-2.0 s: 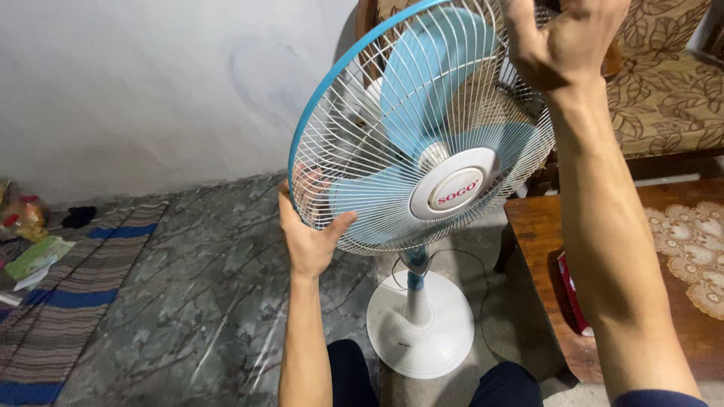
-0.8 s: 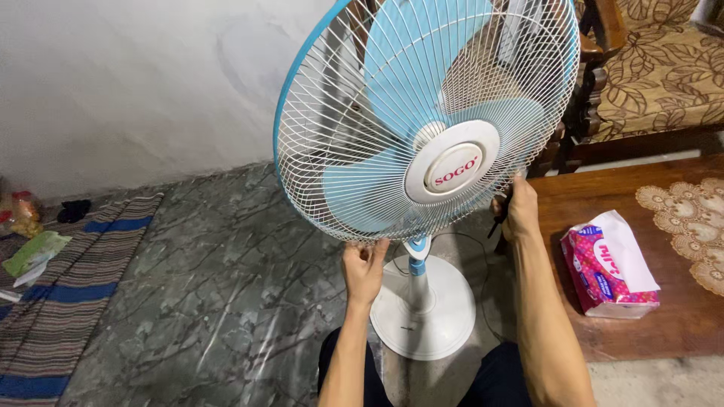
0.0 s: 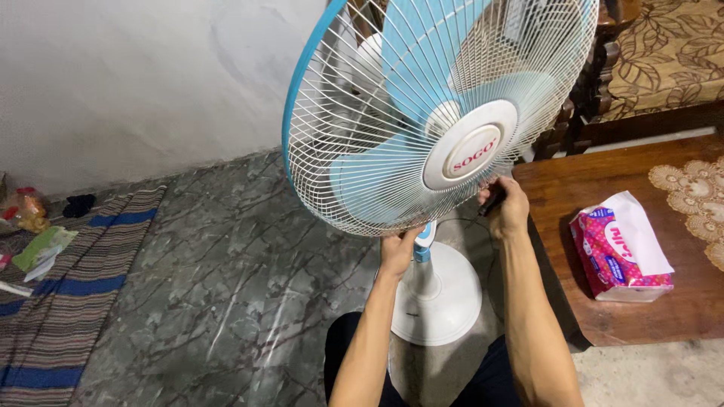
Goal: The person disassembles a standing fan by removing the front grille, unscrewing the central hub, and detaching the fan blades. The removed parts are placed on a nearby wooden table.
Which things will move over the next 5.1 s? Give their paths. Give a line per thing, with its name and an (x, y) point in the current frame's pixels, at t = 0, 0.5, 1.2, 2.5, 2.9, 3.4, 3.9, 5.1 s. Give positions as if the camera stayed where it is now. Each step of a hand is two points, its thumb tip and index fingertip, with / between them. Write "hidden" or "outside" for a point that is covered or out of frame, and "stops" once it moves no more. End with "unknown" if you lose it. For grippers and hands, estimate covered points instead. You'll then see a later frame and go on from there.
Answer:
white wire front grille with SOGO badge: (469, 147) (450, 144) stops
blue plastic rim ring: (439, 96) (418, 92) (413, 96) (412, 97) (413, 99) stops
black screwdriver: (490, 202) (468, 208) (460, 204) stops
left hand: (421, 227)/(419, 218) (412, 223)/(413, 212) (407, 227)/(408, 216) stops
right hand: (507, 177)/(497, 179) (497, 188)/(482, 197) (484, 189)/(470, 197) (471, 193)/(464, 195) (471, 196)/(465, 194) (469, 194)/(462, 189) (468, 197)/(463, 192) (467, 197)/(462, 196)

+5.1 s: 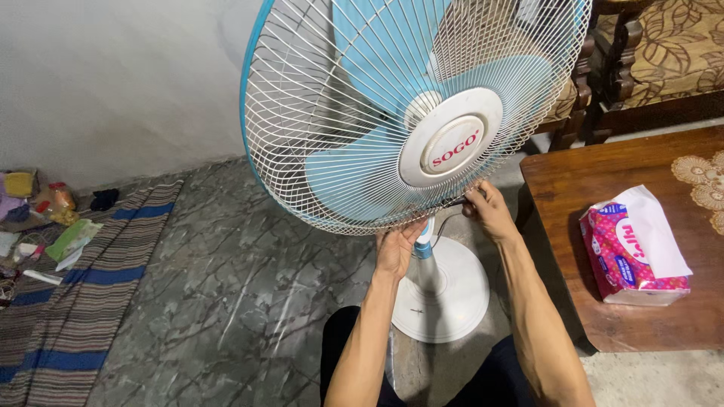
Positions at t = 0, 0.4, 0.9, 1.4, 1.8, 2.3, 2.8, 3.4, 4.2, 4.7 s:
white standing fan with rear cage: (412, 114) (411, 113) (412, 114) (411, 115) (411, 114) (414, 117) (410, 117) (405, 115) (404, 112) (387, 107)
black screwdriver: (459, 199) (458, 198) (458, 197) (459, 198) (458, 196) (508, 195) (534, 162) (538, 166) (529, 183) (536, 176)
left hand: (401, 222)/(403, 207) (401, 223)/(401, 206) (402, 222)/(402, 206) (402, 222)/(403, 206) (402, 221)/(401, 207) (401, 224)/(406, 211) (292, 235)/(292, 211) (320, 218)/(281, 194) (327, 220)/(282, 198) (331, 225)/(288, 205)
right hand: (468, 190)/(463, 189) (469, 191)/(465, 190) (467, 193)/(464, 188) (465, 193)/(463, 187) (468, 191)/(464, 188) (521, 166)/(513, 166) (543, 122)/(524, 126) (542, 119)/(532, 130) (539, 120)/(524, 135) (551, 114)/(537, 130)

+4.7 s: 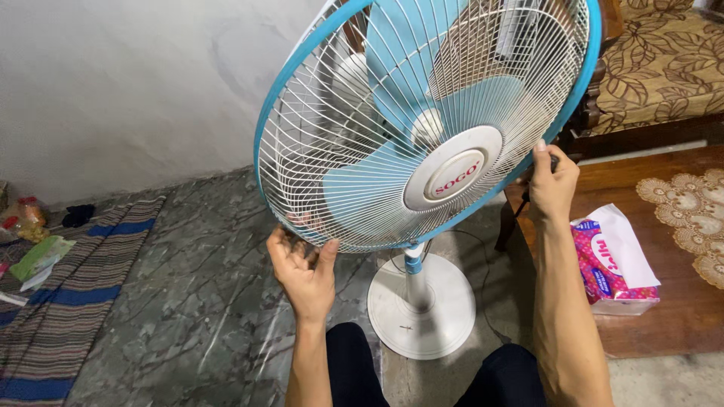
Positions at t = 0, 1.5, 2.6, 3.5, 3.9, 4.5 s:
white wire front grille with SOGO badge: (454, 170) (507, 162) (634, 204) (589, 233) (580, 222) (580, 217)
blue plastic rim ring: (428, 113) (511, 137) (710, 191) outside outside outside
black screwdriver: (526, 199) (568, 203) outside outside outside outside
left hand: (335, 240)/(292, 219) (321, 265)/(341, 255) (469, 217)/(486, 225) (458, 210)/(474, 221) (458, 214)/(471, 223) (456, 206)/(471, 216)
right hand: (539, 142)/(527, 157) (589, 134)/(575, 139) outside outside outside outside

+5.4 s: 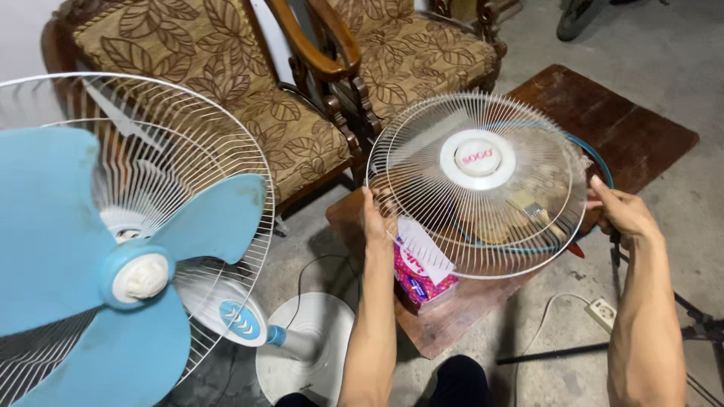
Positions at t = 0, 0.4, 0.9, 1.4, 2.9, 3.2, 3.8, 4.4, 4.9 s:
white wire front grille with SOGO badge: (477, 165) (506, 158) (500, 172) (502, 173) (492, 190) (496, 187) (496, 182) (505, 185) (505, 185)
black screwdriver: (615, 240) (615, 231) (597, 243) (595, 296) (570, 255) (543, 207) hidden hidden hidden
paintbrush with orange-tipped handle: (545, 220) (545, 220) (545, 220) (545, 220) (517, 181) (508, 180) (507, 172) (515, 183) (515, 183)
pink tissue pack: (423, 265) (423, 265) (423, 265) (423, 265) (423, 265) (423, 265) (423, 265) (410, 255) (388, 223)
left hand: (363, 189)/(378, 191) (406, 169)/(411, 176) (410, 187)/(413, 179) (411, 188)/(414, 178) (413, 207)/(417, 209) (435, 201)/(406, 208) (452, 203)/(433, 181) (388, 228)/(374, 229) (380, 224)/(365, 219)
right hand: (595, 181)/(591, 197) (602, 176)/(601, 192) (588, 189)/(589, 209) (581, 256)/(572, 257) (543, 204)/(540, 207) (521, 203)/(527, 205) (505, 192)/(527, 186) (423, 296)/(427, 235) (398, 252)/(410, 210)

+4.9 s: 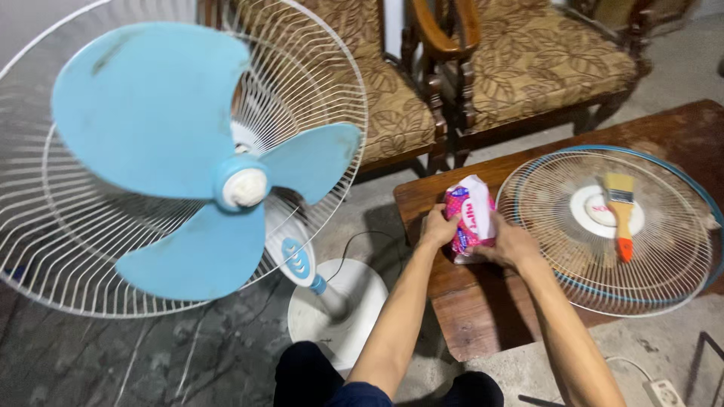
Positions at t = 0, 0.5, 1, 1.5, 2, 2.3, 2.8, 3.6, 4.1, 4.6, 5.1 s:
blue three-blade propeller: (239, 183) (239, 183) (239, 183) (239, 183) (239, 183) (239, 183) (239, 183) (239, 183) (239, 183) (226, 190) (252, 175)
black screwdriver: hidden hidden (474, 218) (484, 194) (517, 195) hidden hidden (517, 258) hidden hidden hidden
pink tissue pack: (471, 217) (471, 234) (470, 232) (468, 208) (479, 204) (476, 216) (482, 221) (483, 221) (486, 229) stops
left hand: (459, 216)/(444, 207) (457, 200)/(454, 194) (474, 233)/(469, 225) (478, 212)/(474, 202) (491, 247)/(474, 202) (489, 259)/(476, 220) (491, 258)/(481, 218) (497, 257)/(485, 216) (325, 233)/(317, 233) (220, 198)/(195, 180) (234, 182)/(243, 188)
right hand: (471, 249)/(496, 211) (483, 198)/(482, 196) (487, 182)/(482, 185) (482, 175)/(497, 179) (511, 199)/(522, 196) (498, 214)/(506, 212) (508, 216)/(517, 212) (505, 209)/(511, 207) (339, 170)/(344, 158) (256, 198)/(270, 175) (263, 184)/(281, 170)

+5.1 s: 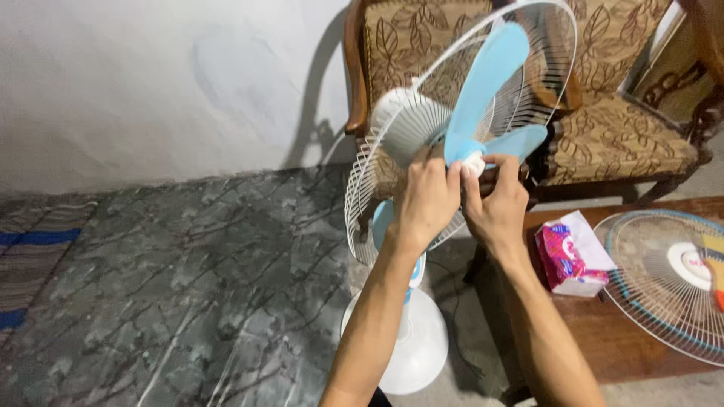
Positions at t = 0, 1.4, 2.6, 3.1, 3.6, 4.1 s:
white standing fan with rear cage: (441, 147) (431, 161) (424, 155) stops
blue three-blade propeller: (465, 157) (454, 168) (449, 167) (453, 170) (453, 169) (456, 165)
white hub nut: (474, 165) (465, 184) (454, 180) stops
left hand: (459, 159)/(445, 168) (444, 169)/(442, 151) (446, 162)/(444, 160) (452, 162)/(449, 161) (448, 163)/(444, 162) (457, 159)/(450, 165)
right hand: (465, 167)/(484, 157) (459, 190)/(479, 180) (443, 191)/(465, 176) (449, 197)/(467, 172) (444, 188)/(472, 175) (449, 182)/(471, 177)

